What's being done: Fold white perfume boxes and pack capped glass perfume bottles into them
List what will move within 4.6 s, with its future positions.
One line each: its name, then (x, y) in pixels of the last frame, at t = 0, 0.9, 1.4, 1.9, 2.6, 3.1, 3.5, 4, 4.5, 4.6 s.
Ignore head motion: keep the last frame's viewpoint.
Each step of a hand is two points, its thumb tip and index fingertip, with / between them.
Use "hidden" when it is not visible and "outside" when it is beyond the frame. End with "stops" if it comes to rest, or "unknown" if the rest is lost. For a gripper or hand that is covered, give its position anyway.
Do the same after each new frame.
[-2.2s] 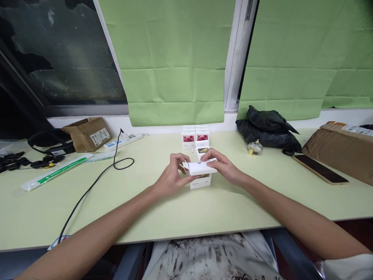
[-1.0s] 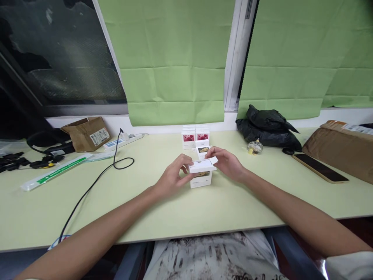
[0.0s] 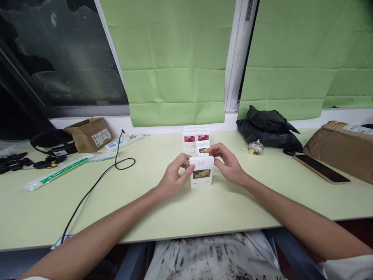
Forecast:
white perfume box with yellow picture: (202, 172) (199, 176) (196, 169) (196, 173) (196, 173) (196, 173) (195, 174) (196, 174) (191, 172) (189, 171)
left hand: (192, 166)/(188, 171) (204, 189)/(204, 167) (203, 184)/(196, 159) (203, 181)/(198, 159) (203, 182)/(201, 164) (205, 184)/(200, 165) (206, 185)/(201, 164) (205, 186)/(202, 164) (194, 171)/(197, 156) (189, 166)/(195, 156)
right hand: (212, 157)/(209, 153) (210, 158)/(203, 159) (205, 163)/(204, 155) (203, 164)/(203, 158) (202, 168)/(201, 160) (201, 169)/(202, 162) (201, 170)/(202, 161) (200, 170)/(203, 163) (202, 170)/(199, 163) (201, 173)/(196, 159)

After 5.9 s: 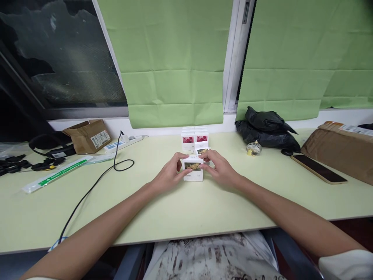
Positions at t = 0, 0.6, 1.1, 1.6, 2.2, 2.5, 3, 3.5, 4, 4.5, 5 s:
white perfume box with yellow picture: (193, 170) (193, 170) (193, 170) (192, 170) (182, 157) (181, 156) (183, 156) (184, 155) (173, 152) (171, 149) (171, 149)
white perfume box with yellow picture: (202, 151) (202, 151) (202, 151) (202, 151) (206, 155) (215, 154) (220, 157) (220, 157) (216, 155) (213, 159) (203, 168)
left hand: (189, 170)/(186, 158) (187, 165)/(187, 163) (186, 164)/(190, 163) (190, 173)/(188, 158) (180, 160)/(177, 149) (179, 158)/(176, 147) (179, 159)/(179, 145) (180, 159)/(180, 145) (169, 156)/(167, 143) (175, 160)/(166, 148) (191, 174)/(187, 174)
right hand: (201, 166)/(199, 159) (202, 165)/(201, 163) (202, 163)/(202, 165) (205, 161)/(199, 159) (206, 162)/(203, 155) (212, 158)/(213, 157) (197, 178)/(190, 164) (196, 174)/(193, 159) (213, 156)/(217, 149) (207, 161)/(219, 149) (202, 166)/(206, 157)

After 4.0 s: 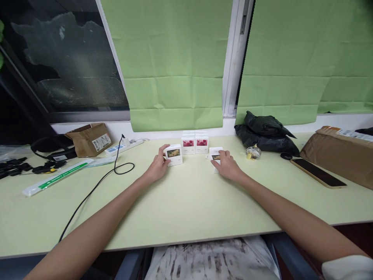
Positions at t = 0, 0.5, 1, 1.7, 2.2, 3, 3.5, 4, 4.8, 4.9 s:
white perfume box with yellow picture: (216, 159) (213, 163) (203, 172) (197, 178) (194, 173) (194, 169) (196, 171) (195, 171) (187, 163) (186, 163)
clear glass perfume bottle: (254, 152) (254, 152) (254, 152) (254, 152) (254, 152) (254, 152) (254, 152) (254, 152) (249, 153) (246, 153)
left hand: (169, 160)/(168, 146) (176, 163)/(167, 152) (192, 177)/(188, 178) (185, 168)/(185, 172) (183, 165)/(185, 160) (182, 165)/(185, 160) (185, 169)/(191, 164) (186, 170)/(190, 161) (184, 168)/(179, 163) (184, 169)/(180, 163)
right hand: (213, 160)/(217, 153) (207, 165)/(219, 153) (202, 170)/(206, 160) (203, 169)/(205, 172) (204, 167)/(202, 154) (207, 164)/(202, 157) (209, 165)/(205, 165) (222, 152)/(216, 147) (250, 150)/(251, 143) (249, 150)/(250, 143)

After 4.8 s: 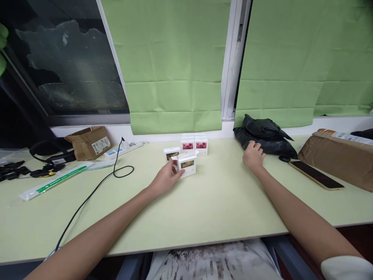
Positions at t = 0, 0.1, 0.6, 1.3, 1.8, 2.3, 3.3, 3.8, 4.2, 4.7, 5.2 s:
clear glass perfume bottle: (248, 156) (245, 155) (230, 155) (211, 167) (201, 178) (198, 180) stops
small gold spray nozzle: hidden hidden (251, 161) (251, 161) (251, 161) (251, 161) (219, 166) (200, 170) stops
left hand: (183, 170)/(179, 166) (184, 171)/(180, 166) (184, 170)/(178, 160) (190, 182)/(191, 175) (195, 184)/(193, 178) (196, 184)/(192, 184) stops
right hand: (250, 152)/(250, 146) (248, 152)/(249, 145) (233, 153)/(232, 144) (212, 165)/(208, 156) (203, 177)/(197, 164) (201, 179)/(195, 168) (244, 157)/(245, 155) (203, 171)/(200, 170) (203, 172)/(200, 171) (203, 173)/(202, 175) (203, 174)/(200, 170)

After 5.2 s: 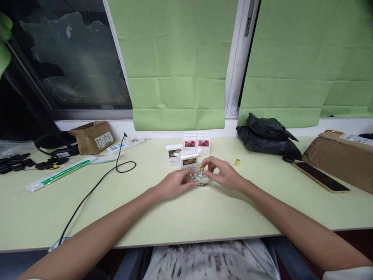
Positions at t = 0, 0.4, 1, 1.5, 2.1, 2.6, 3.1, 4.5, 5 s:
gold perfume cap: (237, 162) (225, 161) (209, 160) (204, 168) stops
right hand: (205, 172)/(203, 168) (231, 155)/(232, 153) (212, 158)/(212, 158) (207, 165)/(203, 164) (205, 167)/(201, 166) (206, 168)/(200, 164) (204, 173)/(200, 166) (203, 173)/(202, 172) (201, 181)/(199, 164)

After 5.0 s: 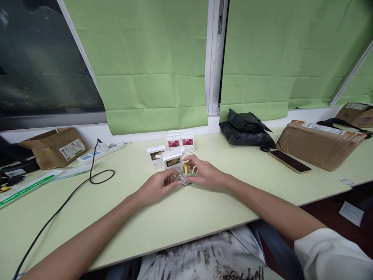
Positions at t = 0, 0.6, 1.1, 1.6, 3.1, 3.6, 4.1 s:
white perfume box with yellow picture: (173, 163) (172, 163) (174, 164) (174, 165) (184, 178) (183, 177) (181, 175)
clear glass perfume bottle: (186, 178) (185, 178) (186, 178) (191, 169) (185, 169) (181, 171) hidden
gold perfume cap: (186, 169) (185, 168) (185, 169) (193, 158) (185, 163) (180, 169) hidden
left hand: (179, 181)/(177, 180) (165, 164)/(163, 154) (163, 165)/(167, 160) (163, 165)/(168, 161) (181, 179)/(182, 175) (181, 180)/(184, 173) (182, 178)/(182, 172)
right hand: (186, 181)/(183, 164) (186, 183)/(185, 169) (186, 182)/(188, 174) (191, 168)/(197, 165) (185, 173)/(184, 167) (187, 170)/(180, 168) (189, 170)/(181, 167)

